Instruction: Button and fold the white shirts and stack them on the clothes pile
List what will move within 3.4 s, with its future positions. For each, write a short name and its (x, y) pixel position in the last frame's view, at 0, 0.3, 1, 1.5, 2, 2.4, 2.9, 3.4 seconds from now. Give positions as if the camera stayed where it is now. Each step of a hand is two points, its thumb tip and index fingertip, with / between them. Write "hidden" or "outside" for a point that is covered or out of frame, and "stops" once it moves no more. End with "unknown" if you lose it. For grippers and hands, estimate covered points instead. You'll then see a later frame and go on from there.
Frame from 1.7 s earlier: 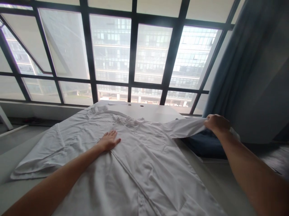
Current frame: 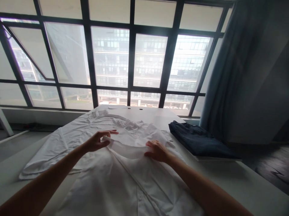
white button-up shirt: (135, 165) (132, 167) (136, 168) (136, 164) (137, 151) (137, 153) (135, 154) (135, 152)
left hand: (112, 142)/(109, 142) (94, 166)/(100, 161) (120, 177)/(127, 162) (142, 148)/(144, 145) (156, 132)/(156, 128) (154, 131)/(154, 127) (117, 126)/(115, 127) (120, 120)/(119, 122)
right hand: (143, 154)/(146, 147) (151, 148)/(148, 148) (165, 143)/(160, 141) (149, 145)/(150, 141) (149, 146)/(151, 140) (157, 144)/(163, 140) (154, 130)/(157, 131) (153, 125)/(154, 125)

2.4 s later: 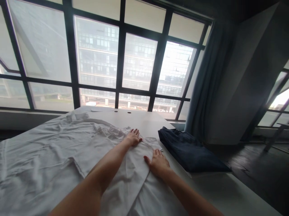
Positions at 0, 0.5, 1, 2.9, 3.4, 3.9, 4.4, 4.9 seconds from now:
white button-up shirt: (121, 168) (118, 170) (119, 166) (120, 157) (126, 156) (125, 157) (120, 158) (120, 160)
left hand: (143, 139)/(142, 134) (98, 134)/(94, 136) (101, 126)/(100, 129) (74, 169)/(68, 170) (105, 170)/(107, 170) unknown
right hand: (145, 156)/(152, 150) (142, 138)/(145, 139) (141, 132)/(142, 132) (156, 161)/(162, 156) (160, 161)/(158, 156) (154, 158)/(150, 151) (129, 177)/(126, 164) (130, 172)/(131, 170)

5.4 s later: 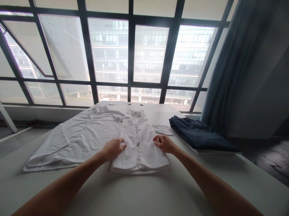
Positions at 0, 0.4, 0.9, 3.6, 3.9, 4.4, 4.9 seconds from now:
white button-up shirt: (138, 137) (138, 148) (144, 161) (142, 148) (140, 148) (140, 151) (139, 142)
left hand: (126, 146)/(124, 143) (123, 141)/(121, 138) (128, 155)/(126, 158) (156, 126)/(153, 124) (131, 120)/(128, 121) (128, 124)/(126, 125) (127, 100)/(126, 99)
right hand: (155, 143)/(153, 142) (157, 144)/(157, 139) (164, 156)/(163, 156) (132, 179)/(128, 159) (134, 163)/(132, 153) (151, 126)/(152, 127) (151, 103)/(153, 102)

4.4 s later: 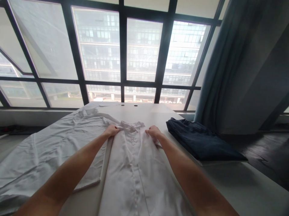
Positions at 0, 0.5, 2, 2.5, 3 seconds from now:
white button-up shirt: (135, 162) (133, 152) (132, 155) stops
left hand: (121, 130)/(117, 131) (118, 102)/(117, 101) outside/(130, 176) (134, 209)/(129, 201) (134, 191)/(131, 193)
right hand: (146, 132)/(148, 133) (145, 105)/(148, 104) (145, 211)/(146, 187) (148, 184)/(150, 189) (145, 186)/(147, 191)

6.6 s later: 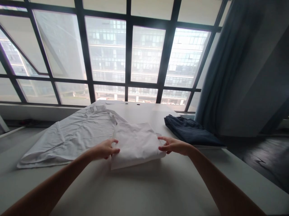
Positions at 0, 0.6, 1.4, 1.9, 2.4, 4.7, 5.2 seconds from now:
white button-up shirt: (136, 144) (137, 142) (137, 144) (137, 143) (139, 143) (193, 128) (193, 128)
white button-up shirt: (75, 133) (75, 133) (75, 133) (75, 133) (75, 133) (71, 134) (116, 137)
left hand: (121, 151)/(118, 143) (140, 154)/(140, 143) (132, 132)/(130, 127) (126, 128)/(123, 125) (134, 144)/(134, 138) (111, 140)/(109, 142) (158, 152)/(154, 158)
right hand: (157, 148)/(155, 139) (138, 149)/(136, 138) (136, 132)/(138, 126) (144, 127)/(148, 125) (149, 136)/(156, 142) (157, 122)/(156, 121) (197, 112)/(200, 108)

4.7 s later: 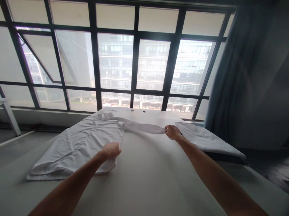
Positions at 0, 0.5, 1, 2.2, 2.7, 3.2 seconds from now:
white button-up shirt: (81, 144) (129, 150) (128, 156) (142, 160) (141, 160) (141, 172)
left hand: (118, 149)/(116, 152) (172, 168)/(169, 175) (122, 147)/(119, 138) (129, 160)/(120, 163) (122, 162)/(119, 159) (132, 159)/(127, 160)
right hand: (166, 132)/(165, 130) (209, 122)/(212, 117) (147, 155)/(147, 142) (161, 145)/(162, 142) (164, 151)/(164, 141) (156, 153)/(159, 148)

